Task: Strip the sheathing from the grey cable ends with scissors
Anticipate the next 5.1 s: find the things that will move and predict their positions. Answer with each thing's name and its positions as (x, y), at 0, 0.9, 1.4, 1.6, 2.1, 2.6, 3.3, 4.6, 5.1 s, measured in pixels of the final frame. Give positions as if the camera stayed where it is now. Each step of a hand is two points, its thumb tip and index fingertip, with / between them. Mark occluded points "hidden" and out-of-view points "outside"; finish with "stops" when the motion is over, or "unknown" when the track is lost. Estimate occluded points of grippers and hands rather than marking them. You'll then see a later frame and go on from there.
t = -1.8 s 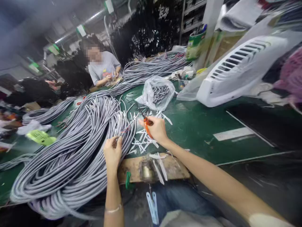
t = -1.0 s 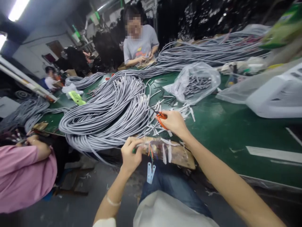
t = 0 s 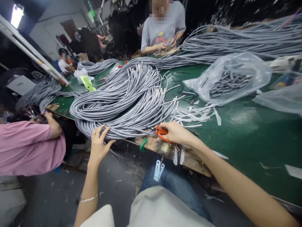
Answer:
orange-handled scissors: (161, 132) (205, 94) (179, 101) (171, 103) (153, 108) (151, 120) (155, 114) (250, 136) (250, 136)
looped bundle of grey cables: (120, 104) (117, 100) (115, 100) (113, 102) (112, 108) (137, 93) stops
left hand: (113, 138)/(110, 127) (99, 102)/(94, 100) (125, 126)/(129, 119) (117, 119)/(118, 111) (113, 129)/(108, 123) (100, 134)/(95, 139) (130, 132)/(131, 132) (170, 93)/(171, 96) (170, 110)/(170, 115)
right hand: (158, 137)/(162, 135) (187, 94)/(195, 99) unknown

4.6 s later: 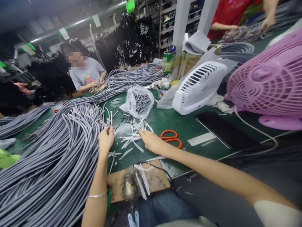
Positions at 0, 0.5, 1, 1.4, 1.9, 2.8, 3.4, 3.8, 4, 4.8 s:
short grey cable piece: hidden hidden (109, 126) (127, 126) (134, 134) (127, 129) (129, 131) (128, 130) (128, 130) (130, 133)
left hand: (111, 129)/(114, 131) (120, 142)/(122, 146) (109, 126)/(111, 124) (127, 133)/(128, 130) (135, 138)/(136, 139) (127, 135)/(128, 132) (129, 136)/(130, 134) (127, 136)/(128, 136) (127, 136)/(129, 136) (128, 138)/(129, 137)
right hand: (146, 139)/(140, 137) (136, 126)/(134, 127) (125, 145)/(123, 140) (128, 128)/(127, 122) (131, 127)/(134, 130) (132, 132)/(133, 137) (131, 133)/(132, 141) (132, 132)/(134, 138) (132, 133)/(133, 139) (131, 135)/(131, 141)

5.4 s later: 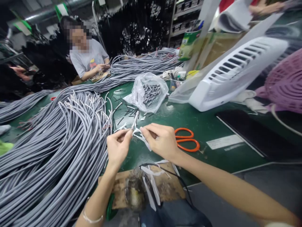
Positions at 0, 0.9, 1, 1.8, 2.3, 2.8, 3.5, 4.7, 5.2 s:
left hand: (134, 130)/(135, 132) (134, 130)/(134, 131) (133, 128)/(134, 130) (135, 134)/(136, 131) (132, 130)/(132, 131) (135, 130)/(135, 138) (132, 127)/(133, 132) (134, 129)/(131, 128) (137, 128)/(133, 128)
right hand: (142, 131)/(142, 138) (133, 150)/(134, 155) (138, 138)/(138, 145) (140, 131)/(142, 140) (135, 151)/(134, 154) (141, 128)/(143, 136) (135, 149)/(135, 155) (134, 150)/(140, 151) (138, 128)/(137, 129)

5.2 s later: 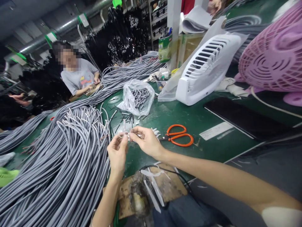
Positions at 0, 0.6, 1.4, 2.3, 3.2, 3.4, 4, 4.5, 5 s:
short grey cable piece: (126, 134) (131, 133) (125, 136) (128, 141) (122, 135) (121, 134) (129, 135) (123, 146) (127, 137)
thin black sleeve: hidden (140, 130) (155, 117) (146, 124) (141, 128) (141, 127) (145, 123) (148, 118) (146, 123)
left hand: (127, 136)/(125, 136) (132, 137)/(131, 141) (129, 137)/(131, 133) (127, 136)/(127, 139) (120, 137)/(121, 137) (119, 136)/(121, 136) (125, 135)/(128, 139) (102, 136)/(104, 136) (127, 142)/(126, 144)
right hand: (128, 135)/(128, 136) (129, 133)/(132, 134) (138, 117)/(138, 121) (133, 125)/(135, 131) (131, 128)/(131, 136) (131, 126)/(135, 136) (134, 122)/(139, 131) (138, 118)/(140, 127) (139, 119)/(140, 131)

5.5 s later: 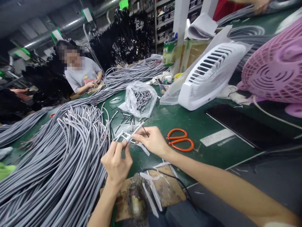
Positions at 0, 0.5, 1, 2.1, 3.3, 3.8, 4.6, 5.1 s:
short grey cable piece: (129, 139) (126, 135) (132, 136) (125, 137) (131, 135) (130, 140) (130, 139) (135, 140)
thin black sleeve: (145, 131) (164, 126) (148, 127) (142, 137) (154, 129) (148, 134) (148, 134) (149, 129)
left hand: (127, 143)/(128, 146) (124, 140)/(126, 143) (130, 141)/(132, 149) (128, 139)/(130, 144) (130, 141)/(134, 148) (133, 141)/(132, 144) (132, 140)/(130, 142) (138, 145)/(137, 146)
right hand: (130, 135)/(133, 139) (141, 125)/(143, 128) (131, 141)/(135, 124) (133, 139)/(134, 130) (137, 129)/(134, 129) (134, 133)/(133, 140) (133, 131)/(130, 136) (135, 129)/(133, 133)

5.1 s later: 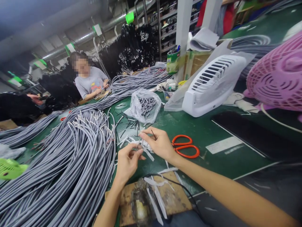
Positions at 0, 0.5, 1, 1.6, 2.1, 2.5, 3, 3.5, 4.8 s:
short grey cable piece: (140, 144) (137, 151) (140, 141) (132, 143) (136, 145) (133, 141) (131, 140) (137, 143) (137, 155)
thin black sleeve: (153, 134) (156, 127) (160, 128) (150, 144) hidden hidden hidden hidden hidden
left hand: (143, 149)/(142, 150) (131, 146)/(130, 149) (142, 149)/(139, 144) (131, 147)/(131, 147) (133, 149)/(136, 149) (134, 147)/(133, 143) (133, 145)/(134, 149) (139, 146)/(141, 149) (139, 146)/(139, 153)
right hand: (140, 134)/(139, 138) (145, 125)/(144, 132) (146, 124)/(144, 130) (139, 140)/(136, 137) (143, 147)/(139, 148) (140, 136)/(139, 137) (142, 132)/(142, 137) (144, 131)/(142, 136) (138, 140)/(140, 144)

